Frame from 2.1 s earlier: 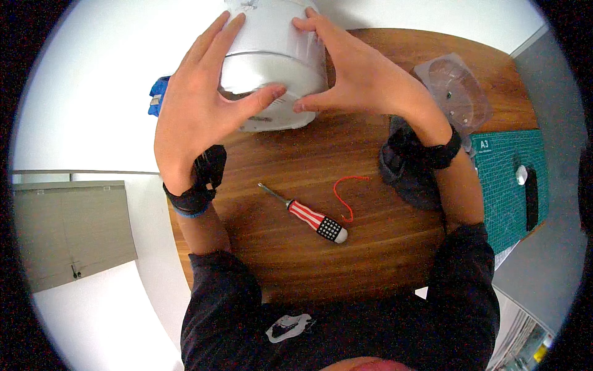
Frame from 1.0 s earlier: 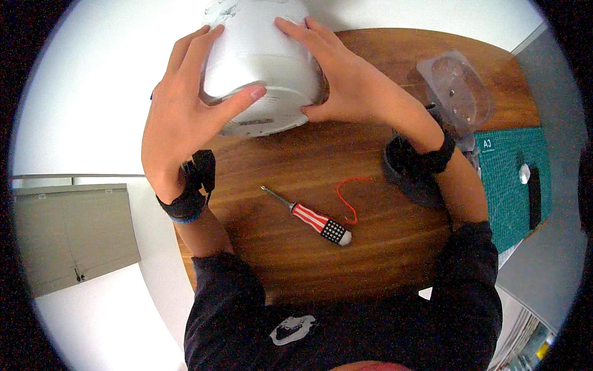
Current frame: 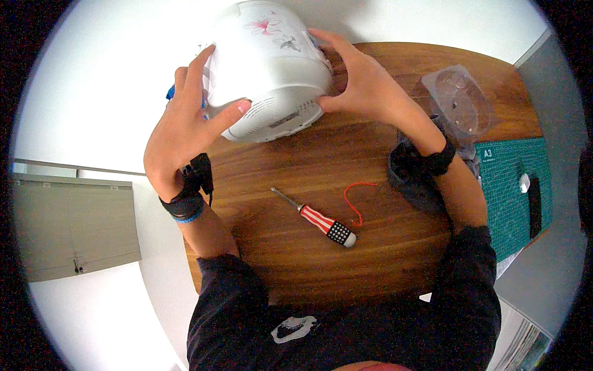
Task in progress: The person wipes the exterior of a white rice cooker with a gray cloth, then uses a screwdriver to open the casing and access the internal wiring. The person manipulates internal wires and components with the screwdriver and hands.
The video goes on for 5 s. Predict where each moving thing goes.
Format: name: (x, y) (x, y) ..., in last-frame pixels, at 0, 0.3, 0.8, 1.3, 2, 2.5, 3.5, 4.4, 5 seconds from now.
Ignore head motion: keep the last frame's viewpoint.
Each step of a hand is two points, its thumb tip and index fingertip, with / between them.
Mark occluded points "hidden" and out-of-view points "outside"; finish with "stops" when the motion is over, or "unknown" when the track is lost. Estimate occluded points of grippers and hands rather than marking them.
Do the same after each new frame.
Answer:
white rice cooker: (269, 71) (274, 70) (276, 74) (286, 76) (284, 78) (272, 78) (267, 74) stops
left hand: (247, 105)/(210, 49) (247, 115)/(215, 59) (249, 112)/(222, 48) (291, 98)/(272, 34) (288, 95)/(271, 38) (271, 96)/(261, 39) (239, 109)/(235, 43) (254, 111)/(221, 49) (250, 106)/(215, 58)
right hand: (319, 100)/(312, 29) (326, 103)/(311, 27) (319, 108)/(323, 21) (320, 115)/(325, 25) (319, 108)/(322, 28) (309, 109)/(306, 37) (313, 101)/(310, 39) (317, 94)/(310, 28) (306, 108)/(310, 40)

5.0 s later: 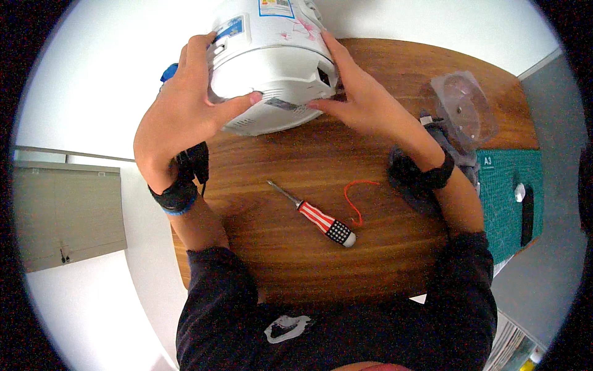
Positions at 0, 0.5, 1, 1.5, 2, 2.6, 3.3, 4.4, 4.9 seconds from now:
white rice cooker: (272, 63) (296, 55) (308, 48) (300, 50) (296, 59) (281, 56) (270, 55) (283, 78) (294, 78)
gray cloth: (417, 181) (417, 181) (417, 181) (417, 181) (417, 181) (417, 181) (417, 181) (427, 185) (436, 122)
left hand: (254, 92)/(219, 38) (267, 96)/(236, 36) (294, 91)/(282, 4) (287, 86)/(273, 7) (295, 92)/(263, 14) (248, 72)/(224, 30) (227, 74)/(210, 56) (235, 134)/(183, 51) (272, 128)/(261, 53)
right hand: (312, 99)/(323, 29) (358, 89)/(348, 20) (344, 84)/(344, 11) (336, 85)/(326, 9) (339, 78)/(319, 10) (330, 57)/(334, 12) (325, 72)/(332, 55) (420, 165)/(407, 126) (439, 116)/(447, 57)

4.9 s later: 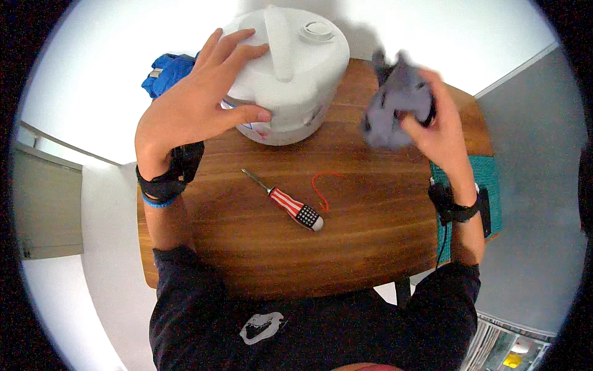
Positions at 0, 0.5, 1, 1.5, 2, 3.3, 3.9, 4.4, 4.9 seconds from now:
white rice cooker: (285, 74) (281, 71) (277, 60) (274, 62) (277, 62) (270, 59) (275, 68) (281, 60) (274, 60)
gray cloth: (397, 104) (334, 116) (341, 51) (341, 28) (331, 101) (332, 49) (336, 87) (346, 20) (332, 90)
left hand: (261, 113)/(265, 49) (265, 113)/(266, 48) (264, 119)/(259, 49) (264, 117)/(259, 49) (262, 119)/(256, 49) (232, 101)/(241, 52) (262, 135)/(281, 64) (281, 115)/(302, 54) (258, 111)/(285, 62)
right hand: (398, 116)/(408, 70) (342, 46)/(331, 55) (325, 33)/(314, 35) (342, 18)/(336, 13) (315, 67)/(313, 60) (319, 28)/(306, 30) (312, 47)/(301, 48) (329, 21)/(324, 13) (310, 53)/(309, 51)

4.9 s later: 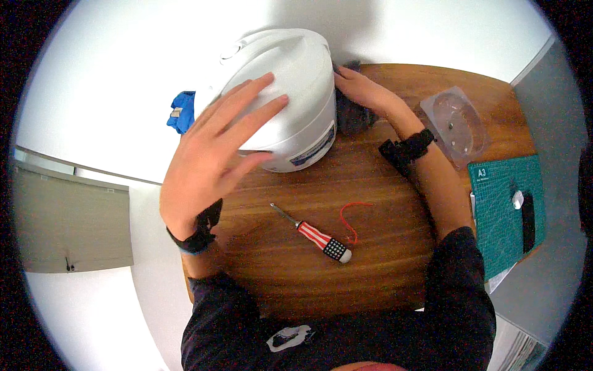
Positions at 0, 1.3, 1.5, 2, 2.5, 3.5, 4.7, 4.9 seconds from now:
white rice cooker: (271, 100) (259, 116) (256, 116) (253, 117) (276, 109) (286, 107) (286, 105) (282, 102)
gray cloth: (352, 109) (280, 61) (294, 54) (267, 45) (292, 28) (372, 50) (362, 69) (355, 80)
left hand: (267, 158)/(281, 103) (262, 155)/(224, 80) (241, 154)/(222, 78) (246, 150)/(235, 91) (282, 145)/(273, 95) (297, 143)/(274, 94) (253, 147)/(268, 93) (242, 145)/(259, 93)
right hand: (323, 69)/(324, 65) (276, 108)/(282, 82) (295, 78)/(298, 53) (266, 92)/(274, 81) (314, 84)/(305, 76) (376, 48)/(366, 48) (347, 75)/(335, 66) (344, 67)/(326, 68)

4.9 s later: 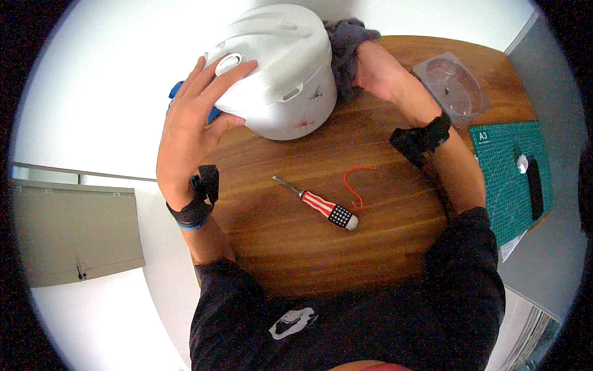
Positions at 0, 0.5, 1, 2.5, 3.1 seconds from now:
white rice cooker: (275, 71) (279, 76) (283, 82) (265, 76) (251, 79)
gray cloth: (347, 51) (349, 37) (359, 50) (320, 43) (321, 58)
left hand: (240, 117)/(253, 64) (282, 117)/(267, 47) (259, 121)/(262, 56) (261, 108)/(235, 65) (231, 134)/(235, 74)
right hand: (335, 40)/(317, 42) (331, 40)/(321, 31) (345, 41)/(339, 33) (316, 82)/(318, 37) (306, 81)/(305, 43)

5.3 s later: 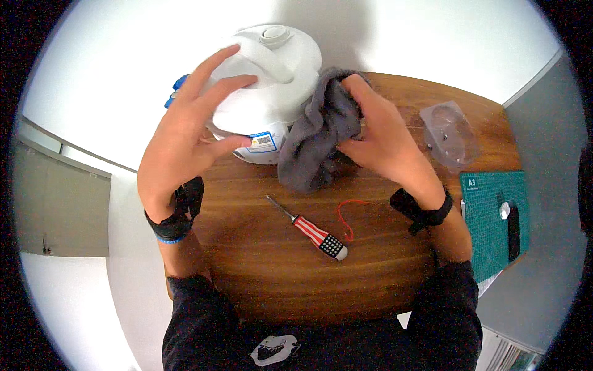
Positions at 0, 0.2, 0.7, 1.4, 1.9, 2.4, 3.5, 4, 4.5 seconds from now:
white rice cooker: (263, 93) (266, 91) (275, 85) (277, 77) (274, 83) (284, 89) (297, 108) (280, 114) (285, 110)
gray cloth: (321, 130) (315, 141) (314, 130) (309, 115) (350, 98) (376, 101) (384, 111) (378, 131) (366, 120)
left hand: (243, 137)/(254, 79) (247, 138)/(261, 77) (266, 130)/(282, 65) (260, 117)/(278, 56) (267, 129)/(269, 69) (259, 149)/(261, 86) (262, 176)/(257, 112) (234, 133)/(229, 79) (269, 170)/(243, 73)
right hand: (330, 133)/(339, 92) (325, 142)/(333, 107) (333, 140)/(324, 102) (338, 113)/(318, 83) (370, 88)/(364, 49) (369, 55)/(360, 37) (396, 89)/(367, 46) (403, 113)/(360, 81) (375, 91)/(347, 54)

